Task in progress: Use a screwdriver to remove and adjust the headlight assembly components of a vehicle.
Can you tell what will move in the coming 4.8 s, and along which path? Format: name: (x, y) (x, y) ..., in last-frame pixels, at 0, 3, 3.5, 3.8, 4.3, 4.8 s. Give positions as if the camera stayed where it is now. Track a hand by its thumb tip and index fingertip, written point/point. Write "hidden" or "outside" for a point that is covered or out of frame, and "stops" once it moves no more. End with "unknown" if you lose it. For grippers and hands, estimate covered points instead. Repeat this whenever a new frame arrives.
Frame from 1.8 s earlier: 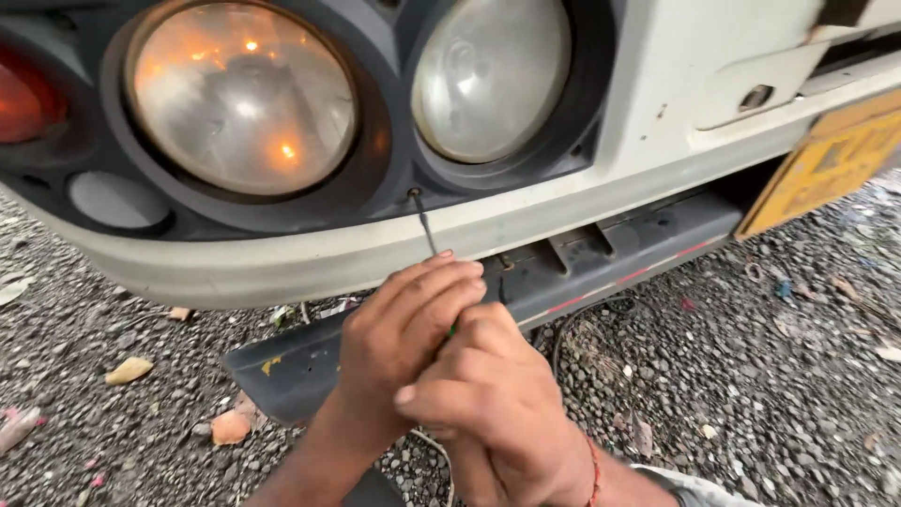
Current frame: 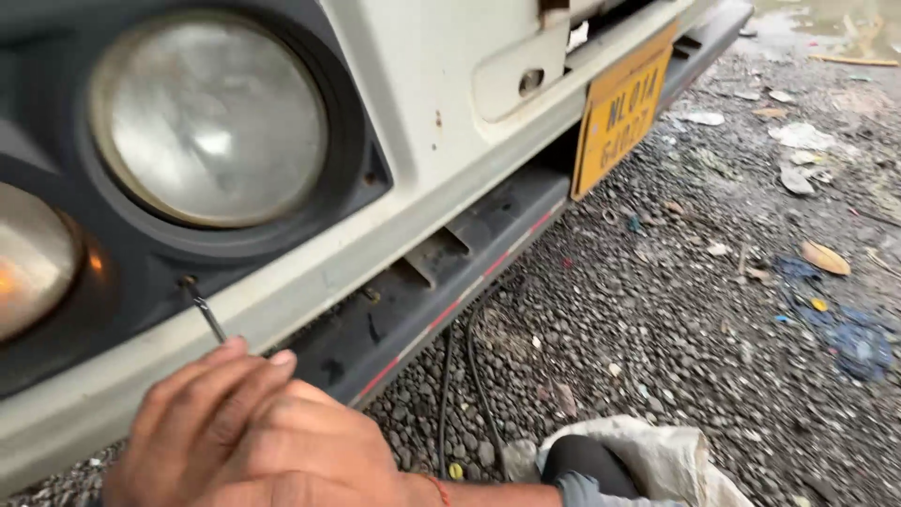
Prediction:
green-handled screwdriver: (253, 387) hidden hidden hidden outside outside

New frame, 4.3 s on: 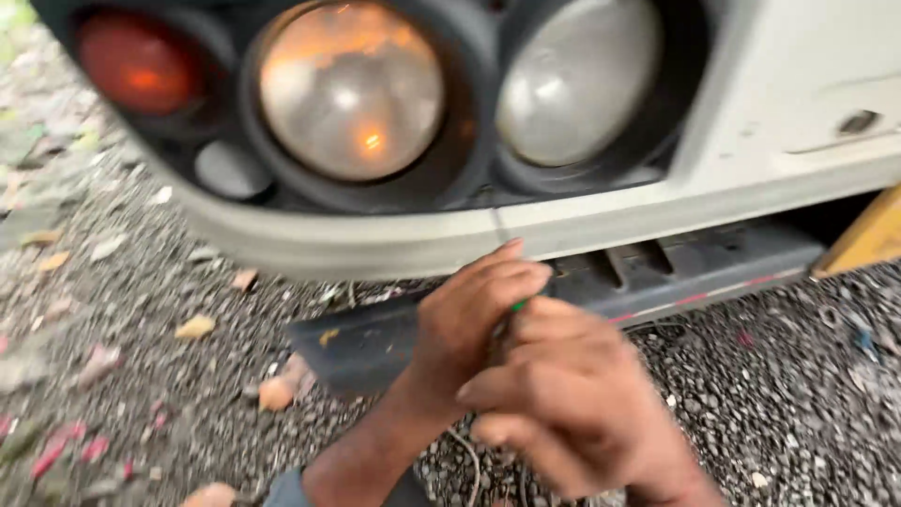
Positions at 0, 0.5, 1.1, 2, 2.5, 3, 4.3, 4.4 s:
green-handled screwdriver: (518, 300) (537, 279) (546, 277) (534, 274) (535, 270) (543, 276) (555, 276) (557, 275)
small dark screw: hidden hidden (490, 163) (467, 167) (475, 170) (488, 169) stops
left hand: (541, 307)/(533, 271) (560, 315)/(551, 249) (550, 284)/(539, 252) (548, 292)/(546, 245) (506, 242)/(529, 214) (520, 233)/(531, 206) (528, 231)/(534, 206) (531, 227)/(532, 206)
right hand: (479, 412)/(481, 385) (480, 418)/(485, 366) (556, 381)/(558, 341) (522, 395)/(526, 360) (522, 329)/(556, 310) (539, 302)/(560, 281) (519, 254)/(543, 245) (519, 249)/(547, 246)

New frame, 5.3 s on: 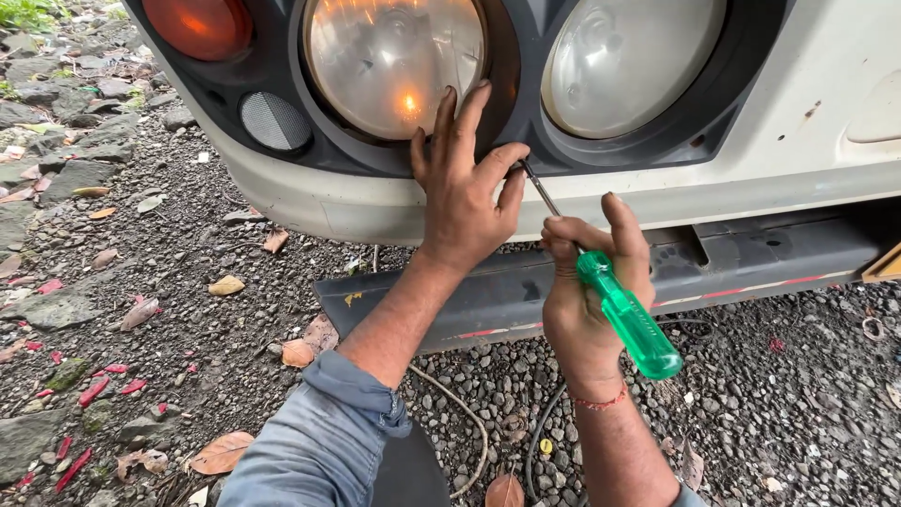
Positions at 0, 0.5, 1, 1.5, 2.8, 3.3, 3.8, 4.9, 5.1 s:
green-handled screwdriver: (591, 263) (586, 263) (596, 258) (589, 256) (594, 495) outside (476, 383) (128, 80) (133, 75)
left hand: (521, 175)/(522, 160) (518, 172)/(519, 159) (515, 170)/(517, 155) (519, 171)/(515, 153) (597, 283)/(593, 281) (613, 251)/(616, 243) (323, 256)/(298, 227) (273, 4)/outside outside
right hand: (557, 237)/(604, 204) (556, 238)/(599, 207) (565, 233)/(611, 210) (561, 234)/(602, 211) (577, 499)/(573, 475) outside (471, 413)/(469, 342) (181, 161)/(114, 175) (184, 164)/(126, 172)

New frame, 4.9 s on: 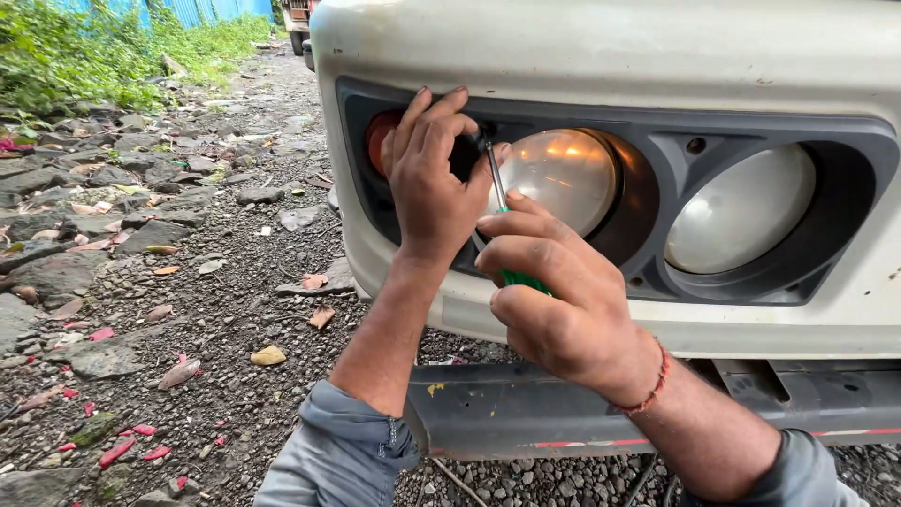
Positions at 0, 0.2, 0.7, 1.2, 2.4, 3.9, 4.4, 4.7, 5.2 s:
green-handled screwdriver: (507, 218) (507, 215) (448, 213) (470, 211) (332, 292) (345, 281) (349, 265) (359, 258) (363, 256)
left hand: (503, 149)/(469, 129) (504, 145)/(482, 137) (507, 189)/(493, 152) (499, 190)/(497, 157) (362, 232)/(344, 217) (373, 228)/(355, 222) (379, 222)/(360, 209) (389, 221)/(370, 206) (389, 223)/(376, 209)
right hand: (496, 270)/(508, 285) (498, 272)/(508, 283) (424, 236)/(430, 204) (445, 336)/(441, 312) (291, 384)/(281, 369) (307, 351)/(307, 342) (312, 339)/(298, 327) (309, 329)/(309, 318) (328, 345)/(306, 335)

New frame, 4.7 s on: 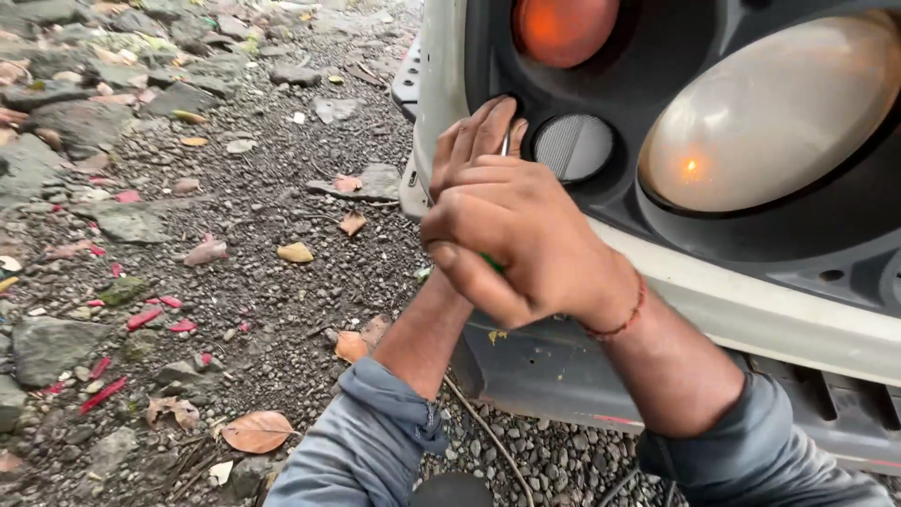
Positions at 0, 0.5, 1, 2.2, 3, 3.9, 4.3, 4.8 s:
green-handled screwdriver: (501, 169) (510, 168) (490, 164) (505, 180) (504, 175) (513, 232) (510, 223) (520, 197)
left hand: (523, 129)/(508, 102) (526, 131)/(518, 107) (514, 125)/(501, 99) (530, 123)/(517, 104) (531, 117)/(516, 103) (528, 144)/(505, 126) (514, 151)/(501, 127) (516, 137)/(508, 110)
right hand: (446, 256)/(447, 240) (468, 281)/(446, 263) (422, 243)/(399, 221) (468, 294)/(444, 261) (469, 305)/(449, 294) (470, 350)/(479, 323) (475, 329)/(488, 309) (541, 266)/(533, 246)

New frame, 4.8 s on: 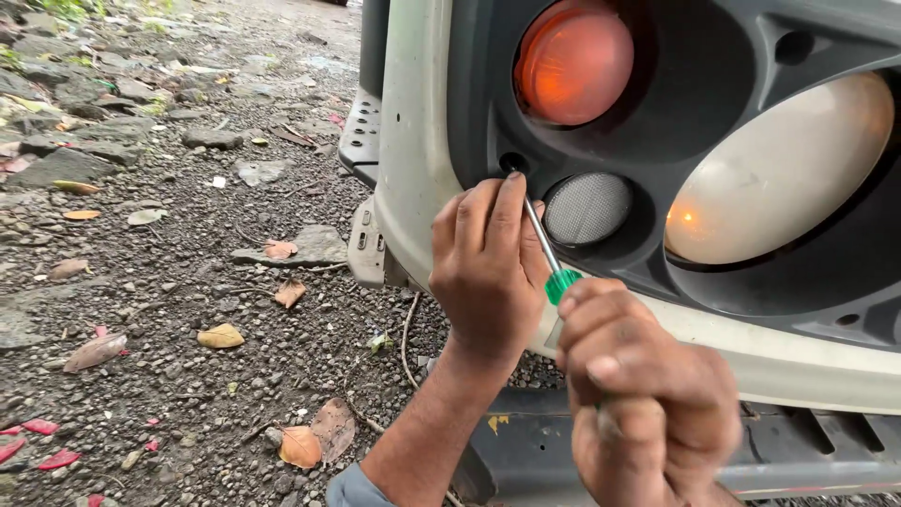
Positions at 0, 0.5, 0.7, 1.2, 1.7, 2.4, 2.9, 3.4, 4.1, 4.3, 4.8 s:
green-handled screwdriver: (560, 282) (560, 274) (566, 265) (567, 256) (581, 260) (596, 261) (600, 285) (582, 277) (592, 357) (632, 410) (655, 419)
left hand: (528, 203)/(517, 174) (543, 202)/(528, 172) (544, 194)/(530, 168) (560, 192)/(543, 164) (568, 195)/(552, 167) (570, 189)/(554, 163) (572, 205)/(562, 175) (578, 207)/(572, 188) (586, 266)/(588, 241) (605, 322)/(600, 306) (591, 328)/(576, 301)
right hand: (640, 396)/(614, 361) (650, 440)/(610, 334) (620, 437)/(595, 341) (560, 434)/(562, 401) (579, 415)/(580, 392) (610, 397)/(606, 377) (602, 425)/(594, 376) outside/(582, 471) outside (639, 488)/(645, 482) (814, 504)/(816, 483)

